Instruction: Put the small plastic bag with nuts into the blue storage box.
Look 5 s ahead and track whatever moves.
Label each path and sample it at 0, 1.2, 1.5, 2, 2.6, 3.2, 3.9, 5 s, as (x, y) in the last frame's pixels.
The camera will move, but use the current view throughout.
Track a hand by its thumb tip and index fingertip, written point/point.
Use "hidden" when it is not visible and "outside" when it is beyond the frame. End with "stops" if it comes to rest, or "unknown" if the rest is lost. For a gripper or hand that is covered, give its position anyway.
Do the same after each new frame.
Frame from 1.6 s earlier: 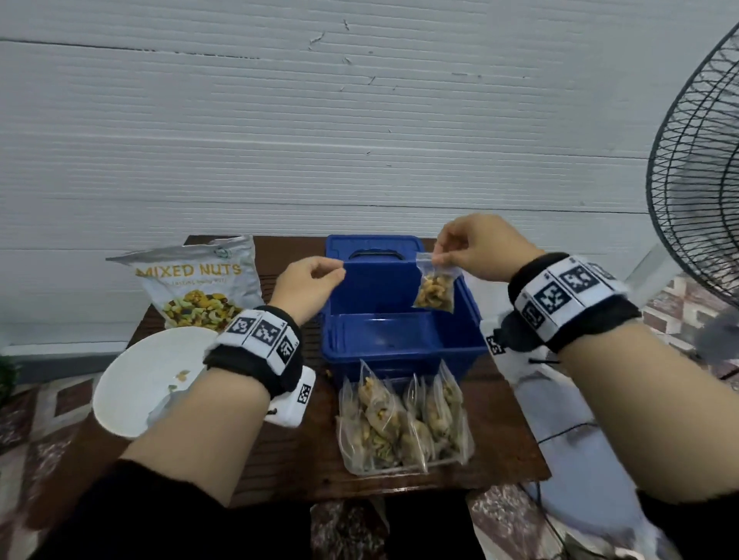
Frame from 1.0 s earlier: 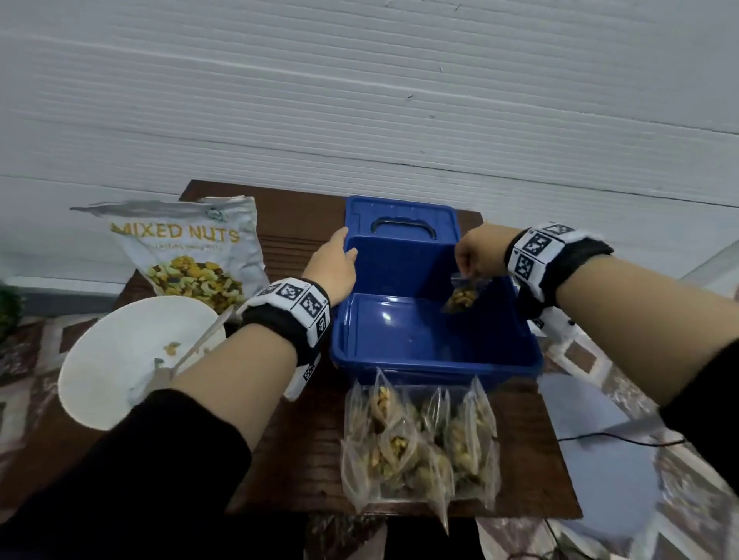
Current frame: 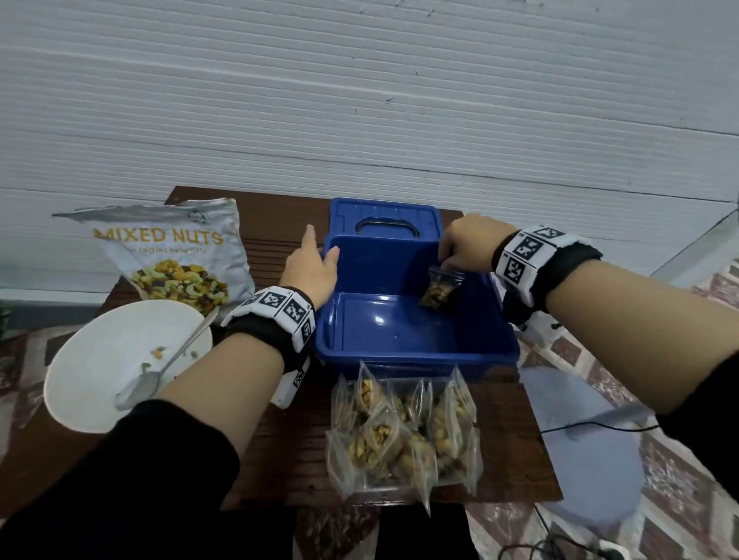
small zip bag of nuts: (462, 401) (462, 401) (455, 406) (462, 406) (436, 324) (424, 314) (430, 330) (457, 312)
left hand: (335, 250)/(309, 226) (362, 364)/(345, 313) (361, 365)/(344, 315) (366, 351)/(350, 312) (423, 298)/(424, 304) (417, 285)/(419, 292) (415, 291)/(417, 292) (338, 292)/(320, 255)
right hand: (442, 270)/(441, 267) (470, 408)/(483, 430) (473, 405)/(486, 426) (468, 393)/(481, 396) (462, 295)/(454, 301) (448, 282)/(449, 290) (439, 294)/(441, 300) (463, 285)/(460, 286)

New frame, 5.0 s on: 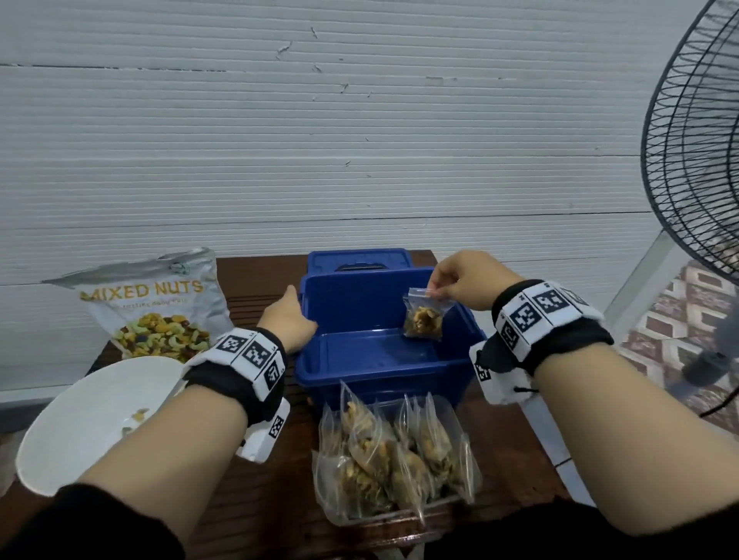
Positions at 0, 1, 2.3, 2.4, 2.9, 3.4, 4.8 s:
small zip bag of nuts: (425, 316) (414, 315) (435, 368) stops
small zip bag of nuts: (372, 451) (372, 451) (372, 451) (372, 451) (372, 451) (378, 458) (394, 368)
left hand: (317, 323)/(298, 293) (311, 293)/(298, 275) (320, 297)/(306, 280) (326, 304)/(322, 296) (347, 360)/(347, 367) (390, 426)/(369, 423) (380, 361)/(369, 345)
right hand: (430, 296)/(428, 298) (428, 303)/(421, 305) (393, 307)/(405, 309) (388, 331)/(398, 330) (379, 419)/(347, 417) (400, 396)/(383, 388) (400, 339)/(407, 347)

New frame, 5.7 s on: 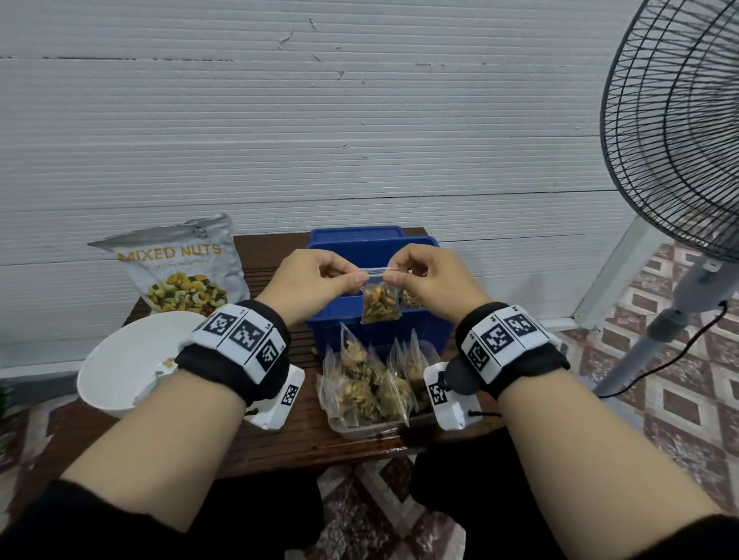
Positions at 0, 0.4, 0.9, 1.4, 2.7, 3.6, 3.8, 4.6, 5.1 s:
small zip bag of nuts: (380, 299) (374, 295) (373, 300) (388, 288) (409, 288) (414, 291) stops
small zip bag of nuts: (395, 397) (395, 397) (395, 397) (395, 397) (395, 397) (395, 397) (395, 397) (396, 383) (384, 320)
left hand: (368, 278)/(364, 279) (366, 272)/(363, 276) (372, 273)/(370, 277) (364, 258)/(363, 244) (311, 264)/(308, 250) (322, 271)/(307, 258) (333, 287)/(326, 269) (398, 364)/(400, 362) (378, 287)/(383, 287)
right hand: (382, 278)/(387, 279) (386, 275)/(394, 278) (380, 277)/(383, 280) (390, 263)/(395, 265) (421, 269)/(425, 271) (407, 272)/(410, 266) (399, 297)/(402, 296) (398, 317)/(400, 317) (408, 260)/(406, 280)

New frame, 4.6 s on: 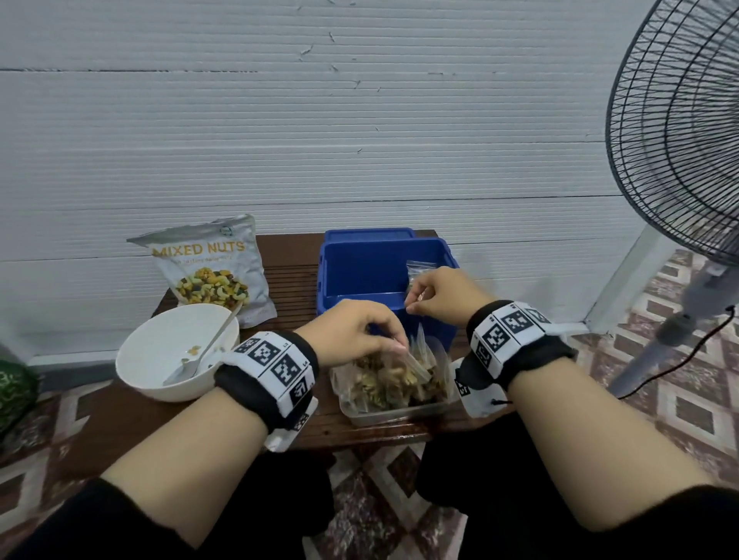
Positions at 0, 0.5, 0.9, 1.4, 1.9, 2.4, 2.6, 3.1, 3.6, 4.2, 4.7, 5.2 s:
small zip bag of nuts: (403, 372) (392, 313) (388, 284) (391, 287) (389, 292) (402, 289) (401, 286) (403, 264) (423, 272) (422, 294) stops
left hand: (404, 353)/(406, 351) (388, 281)/(392, 282) (383, 251)/(387, 247) (381, 258)/(381, 264) (388, 261)/(389, 268) (388, 265)/(382, 249) (389, 265)/(383, 250) (376, 241)/(371, 229) (330, 263)/(328, 252) (326, 267)/(325, 249) (326, 265)/(323, 250) (350, 310)/(374, 310)
right hand: (406, 311)/(407, 311) (416, 258)/(414, 277) (408, 261)/(409, 264) (405, 264)/(409, 267) (399, 269)/(403, 270) (398, 267)/(402, 268) (400, 268)/(401, 272) (411, 242)/(411, 247) (430, 253)/(430, 252) (427, 278)/(425, 280) (420, 287)/(420, 284) (403, 282)/(404, 279)

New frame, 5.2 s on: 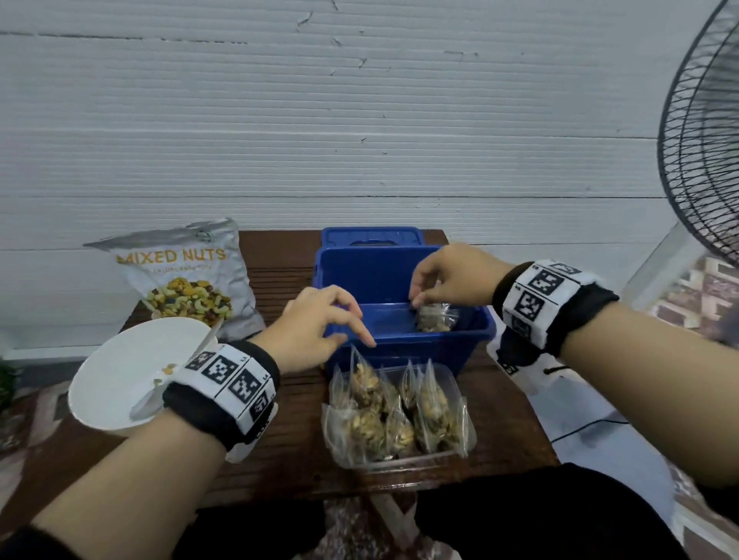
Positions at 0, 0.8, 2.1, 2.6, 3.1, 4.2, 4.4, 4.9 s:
small zip bag of nuts: (365, 380) (382, 338) (397, 336) (397, 339) (406, 322) (443, 318) (436, 318) (432, 318)
left hand: (348, 339)/(377, 345) (376, 318)/(384, 315) (394, 309)/(395, 293) (397, 311)/(388, 293) (392, 298)/(384, 285) (332, 284)/(313, 263) stops
right hand: (412, 307)/(413, 303) (403, 298)/(401, 309) (406, 313)/(411, 287) (406, 314)/(419, 285) (416, 298)/(426, 273) (444, 305)/(443, 305) (437, 305)/(436, 309) (437, 318)/(445, 315)

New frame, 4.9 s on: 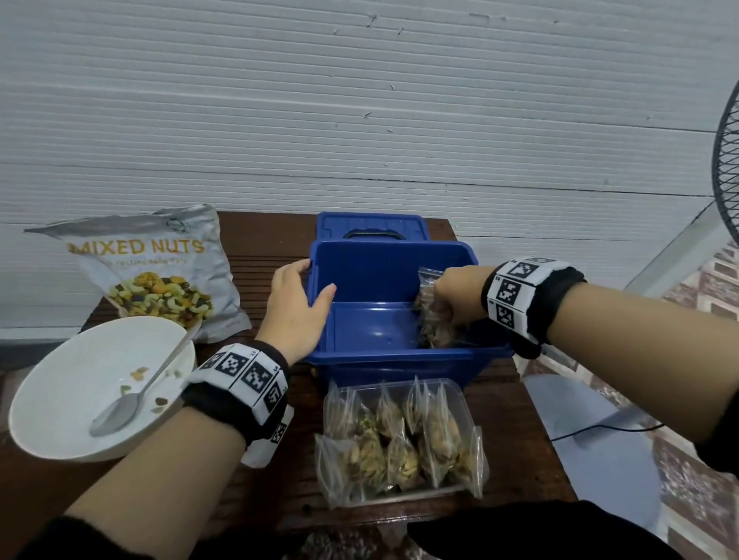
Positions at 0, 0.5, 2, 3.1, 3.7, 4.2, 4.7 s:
small zip bag of nuts: (443, 428) (443, 428) (435, 366) (430, 367) (440, 363) (479, 291) (454, 332)
left hand: (331, 286)/(309, 262) (342, 289)/(340, 267) (432, 333)/(437, 325) (428, 333)/(424, 333) (426, 327)/(428, 328) (331, 276)/(334, 276) (329, 289)/(335, 286)
right hand: (446, 328)/(456, 325) (439, 321)/(440, 320) (451, 339)/(460, 342) (437, 337)/(445, 346) (442, 334)/(450, 340) (488, 254)/(494, 261) (468, 325)/(471, 325)

